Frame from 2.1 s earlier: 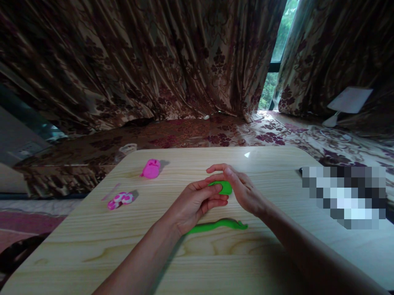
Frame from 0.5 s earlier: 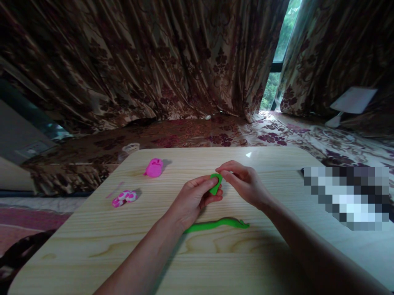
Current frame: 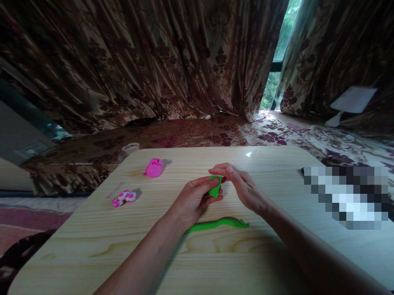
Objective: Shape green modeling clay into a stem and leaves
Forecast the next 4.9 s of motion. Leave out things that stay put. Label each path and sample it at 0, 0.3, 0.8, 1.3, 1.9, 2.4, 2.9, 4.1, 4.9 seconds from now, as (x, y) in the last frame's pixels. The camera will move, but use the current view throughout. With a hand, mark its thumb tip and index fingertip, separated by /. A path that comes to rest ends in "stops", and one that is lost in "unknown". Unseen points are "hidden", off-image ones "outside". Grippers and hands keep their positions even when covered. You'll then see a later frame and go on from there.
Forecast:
flat green clay piece: (216, 186) (216, 191) (215, 188) (210, 183) (215, 183) (221, 186) (222, 185) (217, 179) (216, 176)
left hand: (219, 181)/(222, 182) (220, 183)/(223, 182) (218, 180)/(219, 180) (212, 175)/(210, 175) (213, 179)/(213, 176) (218, 185)/(220, 181) (217, 182)/(221, 179) (213, 174)/(216, 177) (209, 171)/(213, 177)
right hand: (227, 168)/(210, 174) (227, 169)/(209, 177) (225, 171)/(208, 173) (215, 181)/(218, 177) (218, 181)/(216, 176) (226, 168)/(211, 176) (228, 169)/(209, 176) (221, 174)/(218, 174) (222, 172)/(219, 173)

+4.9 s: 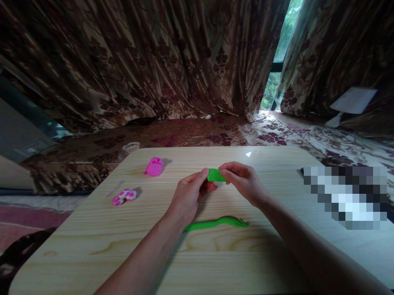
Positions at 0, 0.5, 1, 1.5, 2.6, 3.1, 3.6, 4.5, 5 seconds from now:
flat green clay piece: (216, 175) (220, 176) (223, 179) (222, 179) (222, 180) (222, 179) (221, 178) (218, 165) (237, 172)
left hand: (209, 171)/(213, 176) (215, 177)/(219, 180) (217, 179)/(219, 181) (215, 176)/(219, 178) (218, 179)/(222, 178) (221, 183)/(222, 181) (215, 177)/(217, 178) (216, 156)/(216, 160) (238, 181)/(238, 186)
right hand: (222, 172)/(219, 172) (223, 169)/(218, 167) (223, 171)/(219, 174) (222, 172)/(220, 175) (222, 170)/(218, 172) (223, 169)/(220, 172) (224, 169)/(220, 172) (229, 164)/(224, 167) (249, 170)/(245, 174)

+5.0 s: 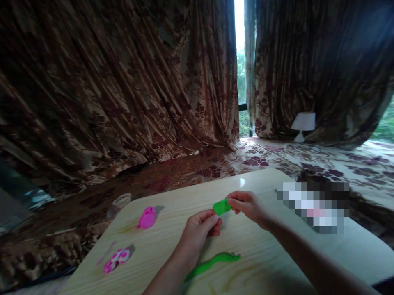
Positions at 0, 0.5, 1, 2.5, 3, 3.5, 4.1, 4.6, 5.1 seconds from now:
flat green clay piece: (222, 206) (296, 232) (298, 237) stops
green clay strip: (212, 261) (212, 261) (212, 261) (207, 208) (203, 203) (200, 213) (208, 209) (214, 192) (201, 219)
left hand: (221, 215)/(223, 220) (285, 238)/(291, 235) (208, 242)/(209, 236) (205, 211)/(207, 219) (200, 207)/(204, 213) (196, 207)/(197, 210) (207, 216)/(208, 211) (188, 213)/(188, 206) (203, 215)/(206, 208)
right hand: (228, 203)/(227, 207) (303, 225)/(297, 225) (294, 238)/(284, 231) (211, 207)/(211, 211) (208, 208)/(209, 204) (205, 221)/(206, 219) (214, 198)/(214, 201) (232, 179)/(231, 178) (210, 203)/(209, 205)

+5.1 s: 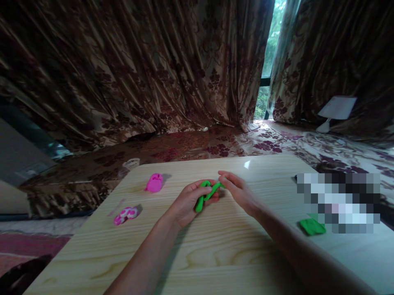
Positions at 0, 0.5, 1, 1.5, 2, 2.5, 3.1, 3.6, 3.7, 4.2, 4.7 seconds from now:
green clay strip: (211, 193) (208, 192) (212, 191) (217, 194) (238, 175) (233, 185) hidden hidden hidden (228, 180) hidden
short green clay strip: hidden hidden hidden hidden (203, 205) (191, 187) (181, 189) stops
left hand: (213, 189)/(216, 183) (209, 182)/(214, 180) (213, 186)/(216, 185) (215, 188)/(217, 189) (214, 188)/(214, 191) (200, 185)/(202, 184) (220, 166)/(233, 167) (216, 166)/(229, 160) (213, 165)/(223, 157) (220, 166)/(235, 161) (216, 163)/(233, 159)
right hand: (222, 178)/(220, 180) (219, 183)/(213, 182) (214, 195)/(212, 182) (214, 196)/(207, 188) (230, 171)/(229, 175) (229, 172)/(220, 178) (226, 177)/(220, 163) (215, 185)/(215, 163) (211, 191)/(208, 168) (227, 175)/(223, 157) (214, 190)/(212, 164)

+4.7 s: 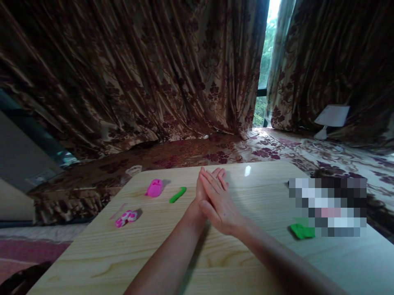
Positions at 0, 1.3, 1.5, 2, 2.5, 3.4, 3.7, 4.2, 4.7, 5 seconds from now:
green clay strip: hidden (232, 189) (233, 193) (215, 193) (212, 189) (207, 189) (206, 190) (209, 192) (209, 191) (209, 189)
left hand: (211, 170)/(226, 166) (226, 190)/(233, 185) (226, 192)/(231, 189) (213, 192)/(214, 188) (209, 189)/(210, 190) (198, 190)/(200, 186) (199, 189)/(200, 186) (208, 194)/(210, 190) (203, 189)/(208, 199) (204, 190)/(207, 198)
right hand: (208, 194)/(206, 170) (235, 167)/(231, 159) (230, 170)/(222, 170) (221, 185)/(218, 182) (216, 189)/(214, 187) (216, 187)/(214, 189) (215, 189)/(214, 191) (213, 189)/(212, 192) (213, 192)/(210, 187) (215, 186)/(213, 187)

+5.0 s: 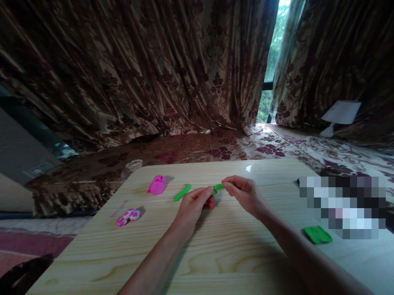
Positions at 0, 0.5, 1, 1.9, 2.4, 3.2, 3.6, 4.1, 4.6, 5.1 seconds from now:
green clay strip: (217, 188) (214, 190) (220, 190) (217, 186) (214, 184) (218, 192) (219, 192) (203, 194) (210, 182) (204, 181)
left hand: (213, 189)/(216, 198) (215, 192)/(215, 194) (215, 194)/(214, 206) (213, 192)/(216, 191) (218, 189)/(222, 187) (222, 197)/(225, 192) (219, 190)/(223, 187) (195, 169)/(215, 166) (192, 168)/(219, 162) (200, 163)/(223, 157)
right hand: (224, 185)/(222, 185) (219, 194)/(217, 190) (221, 192)/(216, 186) (222, 188)/(221, 184) (223, 190)/(216, 187) (222, 191)/(218, 190) (222, 189)/(218, 188) (202, 200)/(201, 176) (209, 186)/(212, 160) (208, 181)/(205, 160)

